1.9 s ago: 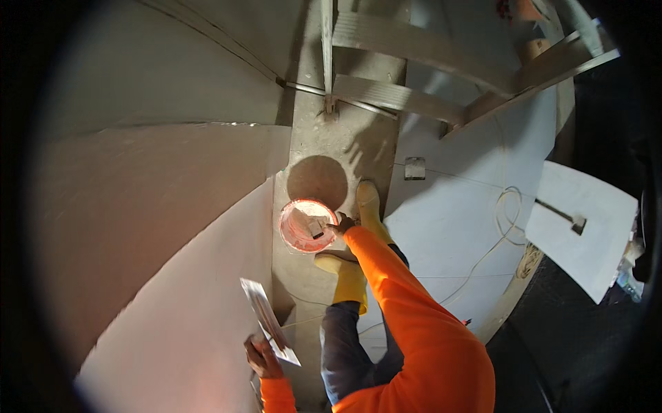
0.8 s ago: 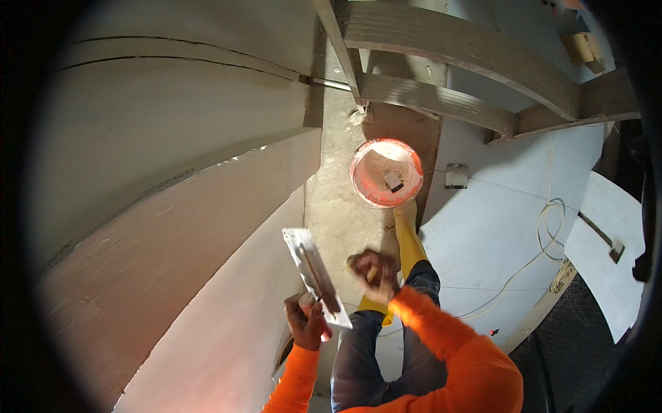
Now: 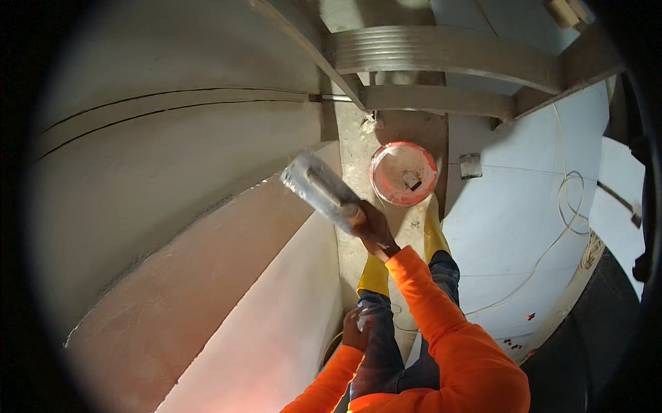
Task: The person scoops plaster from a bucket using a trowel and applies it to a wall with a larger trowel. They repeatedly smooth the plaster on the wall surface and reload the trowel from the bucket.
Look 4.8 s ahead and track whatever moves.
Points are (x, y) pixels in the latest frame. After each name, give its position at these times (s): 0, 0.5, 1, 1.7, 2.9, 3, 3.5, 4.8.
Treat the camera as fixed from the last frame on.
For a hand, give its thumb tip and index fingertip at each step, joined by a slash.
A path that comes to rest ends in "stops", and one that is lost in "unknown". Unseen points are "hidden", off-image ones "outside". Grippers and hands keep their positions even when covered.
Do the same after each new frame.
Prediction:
large rectangular steel trowel: (323, 192) (309, 200) (249, 275) (353, 216) (376, 255) (379, 254) (378, 231) (364, 183)
wide square scraper with black grip: (471, 165) (471, 165) (471, 165) (471, 165) (470, 164) (469, 162) (463, 170) (379, 174)
left hand: (371, 317)/(363, 306) (384, 319)/(376, 299) (378, 320)/(372, 298) (374, 268)/(360, 258) (362, 267)/(376, 258) (364, 266)/(378, 257) (367, 239)/(379, 229) (352, 187)/(363, 174)
right hand: (350, 226)/(347, 204) (318, 203)/(317, 201) (275, 279)/(274, 271) (361, 255)/(367, 234) (470, 175)/(487, 171) (472, 170)/(480, 171) (473, 168)/(474, 170) (413, 179)/(420, 170)

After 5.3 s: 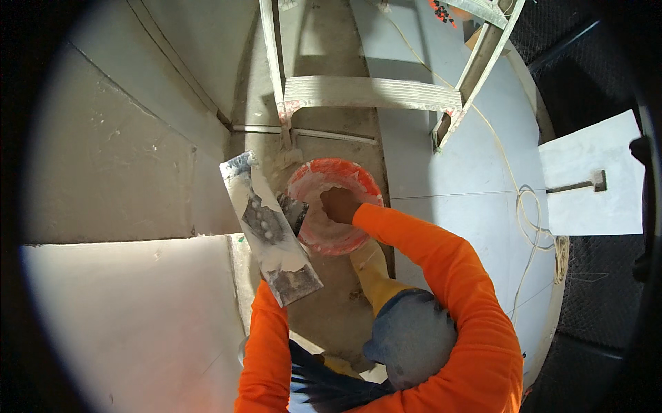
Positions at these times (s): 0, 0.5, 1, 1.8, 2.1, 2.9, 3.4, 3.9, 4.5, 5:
large rectangular steel trowel: (270, 228) (269, 227) (283, 216) (270, 219) (259, 221) (266, 219) (288, 213) (281, 216) (269, 217) (267, 208)
wide square scraper with black grip: (294, 215) (293, 212) (306, 203) (294, 204) (284, 207) (292, 204) (315, 203) (311, 206) (297, 201) (348, 155)
narrow putty scraper with black grip: hidden hidden (340, 187) hidden hidden (340, 206) (323, 182) (328, 181) (333, 210) (355, 204)
left hand: (253, 227)/(271, 211) (256, 232)/(274, 217) (263, 232)/(279, 216) (253, 220)/(269, 204) (252, 230)/(268, 215) (253, 224)/(269, 210) (267, 217)/(282, 203) (263, 208)/(278, 194) (262, 241)/(276, 228) (264, 221)/(279, 208)
right hand: (328, 210)/(331, 204) (319, 218)/(320, 217) (361, 190)/(354, 182) (377, 190)/(369, 173) (321, 207)/(326, 203) (353, 198)/(348, 194) (359, 188)/(352, 178) (364, 193)/(351, 184) (333, 215)/(327, 197) (361, 178)/(358, 161)

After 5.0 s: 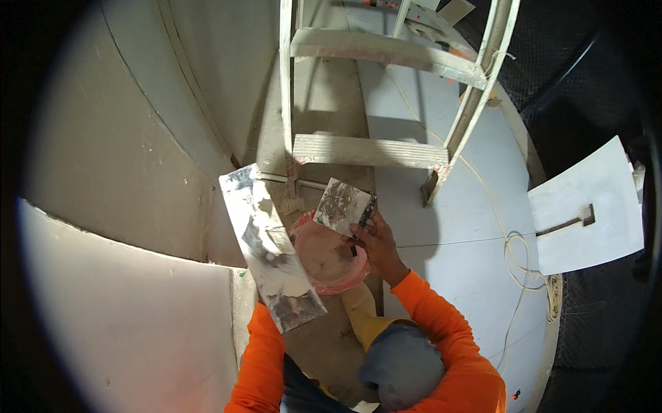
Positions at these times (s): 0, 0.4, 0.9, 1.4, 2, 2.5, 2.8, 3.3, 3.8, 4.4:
large rectangular steel trowel: (271, 248) (279, 201) (278, 169) (291, 196) (274, 231) (281, 242) (267, 245) (274, 252) (265, 283) (281, 273)
wide square scraper with black grip: (344, 208) (383, 223) (354, 242) (345, 214) (389, 119) (301, 210) (355, 235) (342, 249) (387, 226) (384, 215)
left hand: (267, 258)/(281, 249) (278, 219)/(285, 205) (275, 199)/(277, 176) (287, 230)/(284, 203) (256, 245)/(284, 233) (271, 284)/(296, 274) (261, 264)/(287, 251) (265, 270)/(291, 254) (243, 295)/(265, 278) (281, 288)/(304, 273)
right hand: (354, 227)/(353, 213) (397, 245)/(396, 214) (367, 266)/(363, 242) (368, 254)/(353, 217) (409, 173)/(417, 116) (333, 225)/(322, 225) (381, 236)/(375, 234) (351, 243)/(345, 233) (399, 230)/(401, 227) (393, 234)/(390, 225)

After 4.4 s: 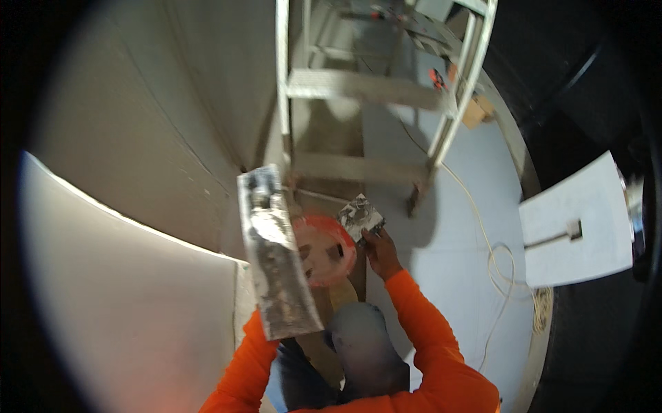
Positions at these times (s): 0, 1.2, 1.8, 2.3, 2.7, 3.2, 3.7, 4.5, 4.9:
wide square scraper with black grip: (361, 218) (109, 137) (84, 243) (105, 341) (95, 345) (73, 371) hidden hidden hidden
left hand: (275, 261)/(293, 253) (106, 242)/(114, 186) (108, 323)/(62, 288) (142, 380)/(101, 378) (127, 385)/(98, 383) unknown

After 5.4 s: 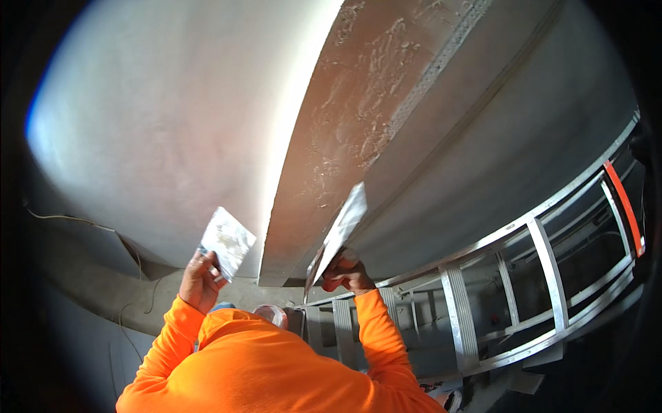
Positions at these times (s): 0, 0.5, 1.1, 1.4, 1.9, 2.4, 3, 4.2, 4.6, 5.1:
large rectangular steel trowel: (336, 240) (396, 228) (370, 243) (405, 212) (367, 250) (393, 245) (373, 252) (374, 167) (358, 168) (348, 162)
wide square scraper with black grip: (225, 244) (322, 271) (317, 212) (341, 272) (344, 204) (342, 261) (310, 186) (224, 212) (213, 208) (207, 208)
left hand: (210, 255)/(214, 246) (301, 271)/(302, 264) (285, 220)/(293, 211) (317, 271)/(321, 264) (312, 213)/(320, 204) (317, 260)/(322, 252) (277, 198)/(283, 179) (210, 226)/(207, 212) (199, 225)/(195, 211) (194, 222)/(190, 209)
right hand: (330, 277)/(330, 263) (381, 234)/(379, 215) (366, 254)/(357, 233) (395, 241)/(391, 208) (359, 270)/(349, 250) (361, 260)/(359, 245) (368, 258)/(379, 251) (378, 190)/(384, 192) (374, 197)/(373, 187) (366, 190)/(370, 181)

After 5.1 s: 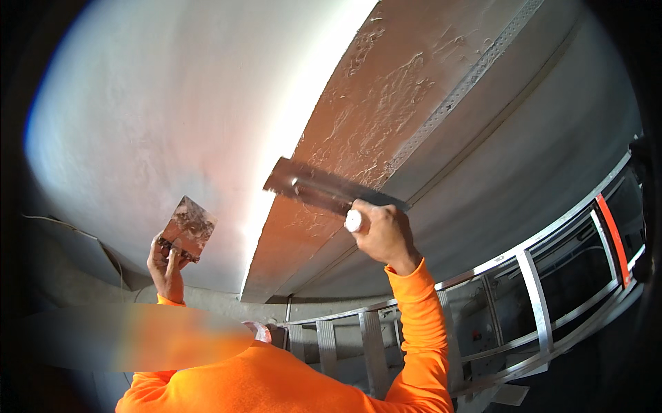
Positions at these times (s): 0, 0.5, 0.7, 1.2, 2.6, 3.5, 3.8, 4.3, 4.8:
large rectangular steel trowel: (334, 191) (317, 242) (326, 227) (343, 212) (300, 270) (341, 314) (409, 282) (404, 271) (411, 239)
wide square scraper with black grip: (187, 229) (180, 228) (180, 229) (180, 227) (211, 265) (339, 254) (346, 303) (360, 234) (340, 244)
left hand: (174, 243)/(170, 229) (169, 243)/(165, 233) (170, 244)/(165, 233) (168, 244)/(164, 232) (201, 273)/(197, 265) (315, 251)/(317, 247) (329, 298)/(328, 296) (341, 230)/(340, 223) (321, 256)/(324, 235)
right hand: (352, 221)/(356, 212) (329, 262)/(331, 258) (341, 249)/(341, 244) (361, 240)/(362, 234) (301, 299)/(310, 297) (359, 315)/(353, 316) (394, 289)/(387, 284) (385, 303)/(389, 300) (413, 244)/(416, 236)

